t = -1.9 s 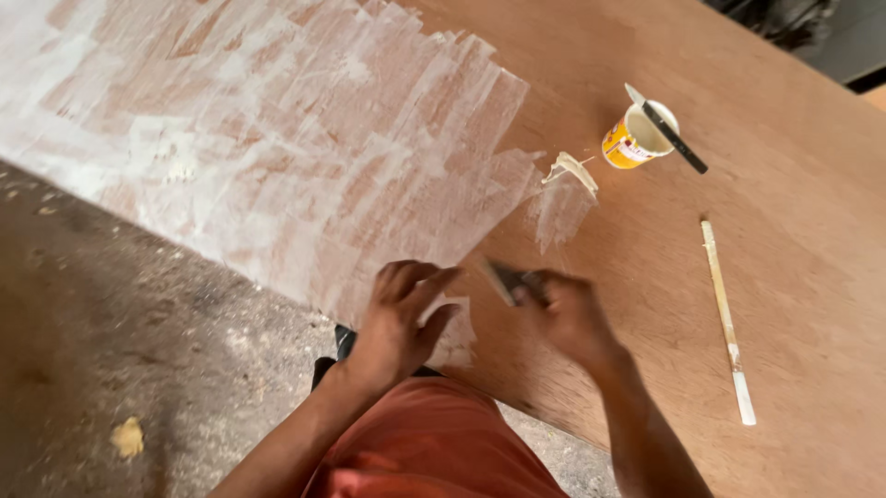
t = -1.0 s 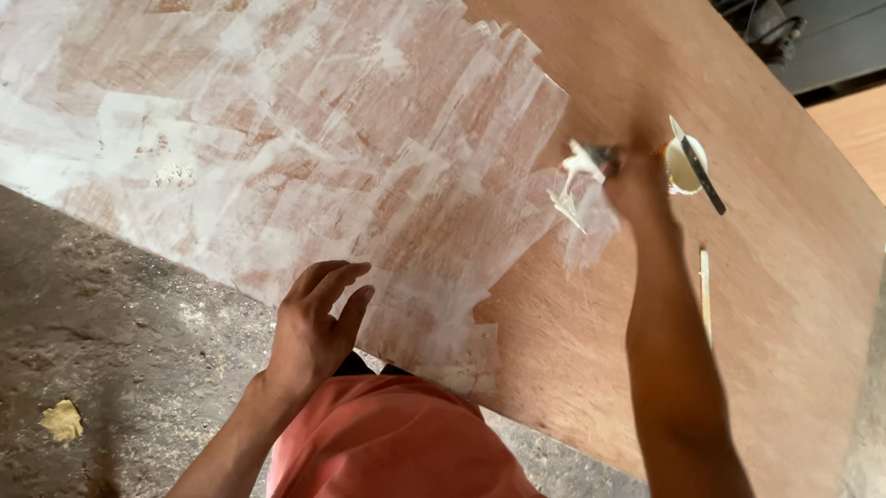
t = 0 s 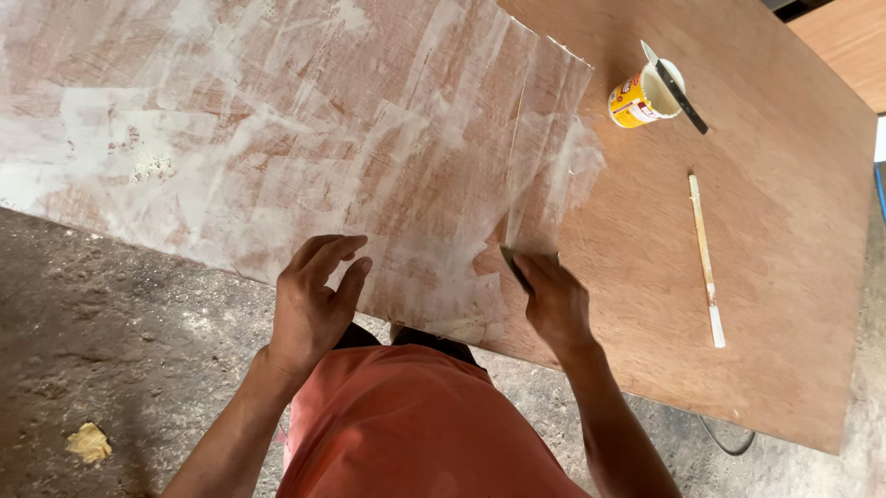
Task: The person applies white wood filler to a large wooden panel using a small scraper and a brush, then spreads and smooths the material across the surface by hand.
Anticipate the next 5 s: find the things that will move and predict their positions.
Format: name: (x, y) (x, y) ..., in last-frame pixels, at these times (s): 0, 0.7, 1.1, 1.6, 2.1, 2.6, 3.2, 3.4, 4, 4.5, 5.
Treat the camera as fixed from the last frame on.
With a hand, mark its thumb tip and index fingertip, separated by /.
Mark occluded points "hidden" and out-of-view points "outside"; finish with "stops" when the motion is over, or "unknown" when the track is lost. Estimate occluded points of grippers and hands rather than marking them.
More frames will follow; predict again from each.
flat metal scraper: (523, 264) (555, 70) (524, 107) (505, 311) (566, 121) (572, 289) (561, 251) (538, 311) (507, 285) (491, 287) (502, 272)
left hand: (364, 261)/(362, 239) (353, 276)/(347, 254) (353, 279)/(348, 260) (365, 269)/(360, 243) (384, 291)/(360, 237) (433, 312)/(408, 261) (407, 318)/(376, 275) (380, 290)/(341, 238) (368, 288)/(325, 223) (370, 291)/(328, 228) (371, 297)/(328, 233)
right hand: (534, 267)/(516, 255) (564, 72)/(560, 65) (535, 119)/(510, 101) (516, 307)/(490, 304) (572, 128)/(570, 126) (587, 295)/(563, 288) (576, 262)/(545, 240) (552, 321)/(523, 308) (530, 297)/(509, 284) (513, 304)/(485, 289) (527, 286)/(493, 270)

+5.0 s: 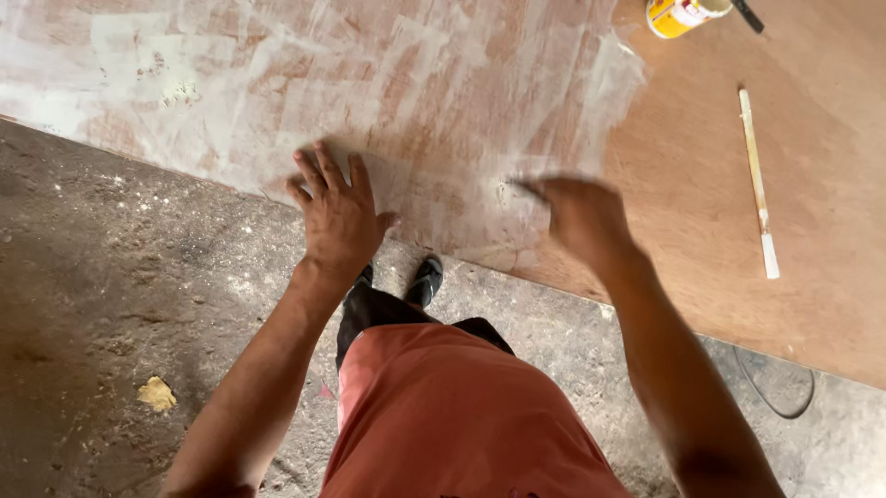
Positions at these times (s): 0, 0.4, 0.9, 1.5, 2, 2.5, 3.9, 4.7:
flat metal scraper: (530, 190) (538, 274) (555, 265) (529, 242) (525, 233) (546, 287) (538, 291) (609, 256)
right hand: (557, 204)/(520, 189) (540, 271)/(517, 263) (556, 268)/(545, 254) (549, 254)/(532, 238) (537, 240)/(519, 233) (544, 291)/(524, 287) (549, 283)/(524, 276) (614, 263)/(610, 249)

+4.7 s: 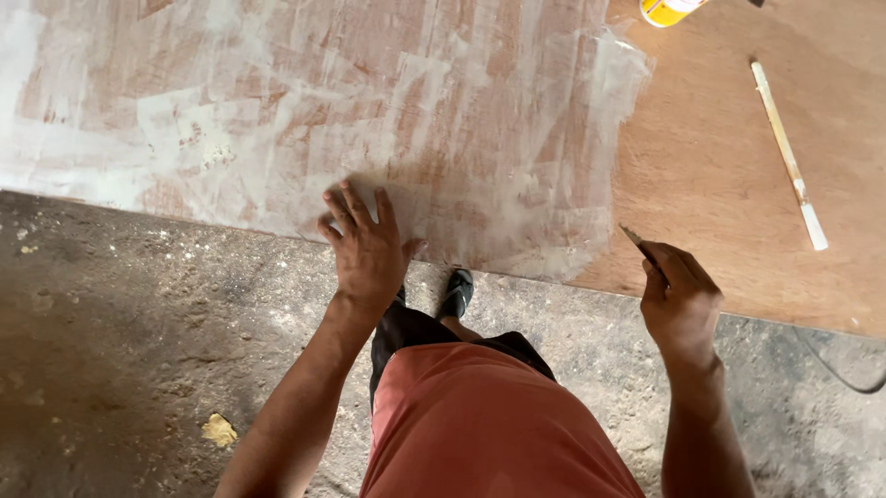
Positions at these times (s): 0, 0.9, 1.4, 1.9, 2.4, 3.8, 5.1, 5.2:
flat metal scraper: (641, 249) (730, 292) (753, 294) (728, 283) (713, 245) (698, 105) (673, 14) (664, 31)
left hand: (420, 239)/(375, 184) (526, 274)/(522, 272) (684, 312)/(677, 308) (701, 289)/(709, 258) (687, 262)/(686, 263) (668, 140)/(664, 109) (520, 161)/(428, 120) (519, 158)/(427, 115)
right hand: (646, 256)/(640, 242) (732, 302)/(740, 290) (761, 301)/(764, 293) (741, 290)/(741, 283) (729, 249)/(747, 187) (701, 118)/(688, 103) (677, 26)/(668, 23) (669, 53)/(648, 38)

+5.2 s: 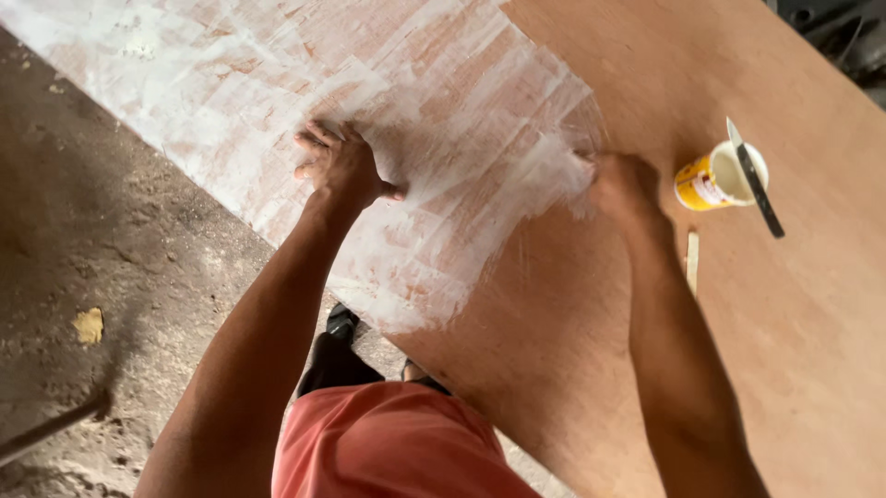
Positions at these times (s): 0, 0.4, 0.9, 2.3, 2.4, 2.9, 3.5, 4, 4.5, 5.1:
flat metal scraper: (590, 158) (481, 326) (473, 332) (426, 316) (422, 289) (408, 300) (441, 378) (476, 330) (496, 333) (511, 331)
black-handled knife: (755, 178) (755, 178) (755, 178) (755, 178) (755, 178) (755, 178) (755, 178) (755, 178) (773, 161) (761, 171)
left hand: (404, 196)/(339, 114) (403, 197)/(371, 104) (404, 190)/(374, 100) (407, 194)/(378, 106) (408, 195)/(379, 108) (407, 193)/(380, 105) (424, 384)/(439, 347) (456, 333)/(453, 328) (478, 342)/(470, 334) (496, 341)/(489, 335)
right hand: (586, 180)/(576, 158) (501, 337)/(484, 307) (482, 355)/(466, 331) (439, 343)/(416, 310) (438, 321)/(424, 291) (429, 320)/(407, 290) (453, 398)/(451, 389) (743, 228)/(756, 220) (795, 188)/(797, 180) (784, 170)/(787, 176)

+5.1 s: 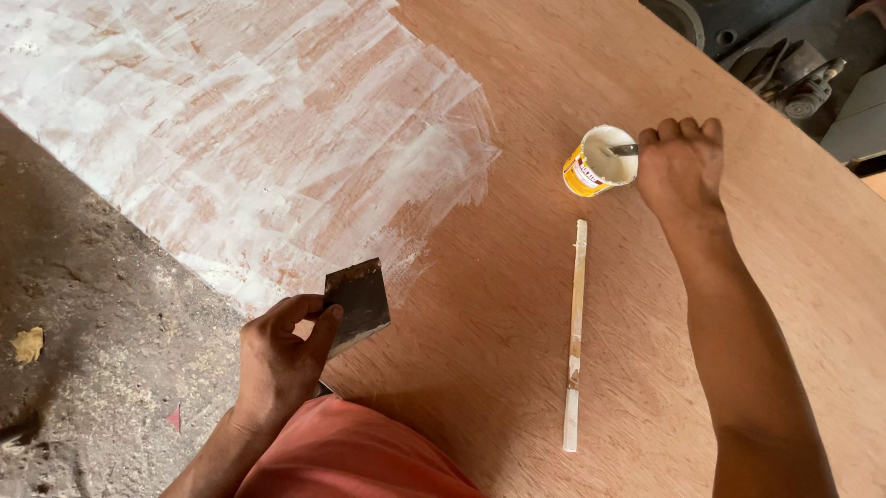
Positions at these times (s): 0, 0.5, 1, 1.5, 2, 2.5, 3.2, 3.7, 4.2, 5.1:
flat metal scraper: (356, 303) (352, 302) (355, 301) (348, 302) (349, 301) (350, 302) (350, 303) (358, 308) (377, 303) (562, 146)
black-handled knife: (630, 149) (626, 172) (643, 160) (534, 195) (541, 220) (569, 195) (567, 232) (610, 150) (678, 170) (684, 187)
yellow and white filler cup: (599, 162) (599, 162) (599, 162) (599, 162) (599, 162) (599, 162) (599, 162) (595, 164) (659, 185) (669, 187)
left hand: (335, 311)/(332, 306) (331, 311)/(328, 307) (332, 309)/(330, 305) (326, 308)/(324, 305) (327, 306)/(325, 303) (330, 308)/(328, 304) (328, 307)/(326, 303) (335, 314)/(332, 308) (346, 308)/(349, 298) (297, 312)/(289, 274)
right hand: (652, 147)/(657, 153) (648, 176)/(655, 178) (677, 175)/(679, 181) (563, 207)/(568, 210) (558, 256)/(558, 230) (570, 228)/(575, 211) (588, 264)/(584, 249) (584, 173)/(633, 136) (634, 193)/(725, 147) (575, 161)/(574, 159)

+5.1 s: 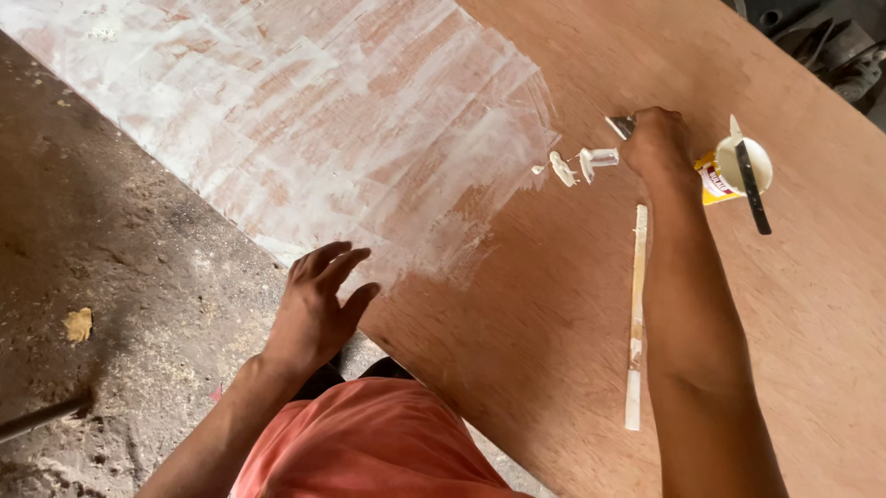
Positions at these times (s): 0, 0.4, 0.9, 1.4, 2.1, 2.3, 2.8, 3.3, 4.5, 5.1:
flat metal scraper: (622, 127) (529, 182) (561, 175) (546, 154) (512, 194) (434, 281) (489, 285) (429, 265) (485, 165) (481, 167)
left hand: (378, 289)/(370, 252) (289, 245)/(283, 213) (316, 230)/(301, 143) stops
right hand: (635, 142)/(633, 141) (540, 197)/(524, 177) (577, 182)/(570, 169) (552, 180)/(546, 159) (519, 216)/(506, 189) (446, 287)/(436, 266) (501, 303)/(491, 286) (442, 285)/(435, 265) (494, 188)/(487, 173) (493, 190)/(478, 160)

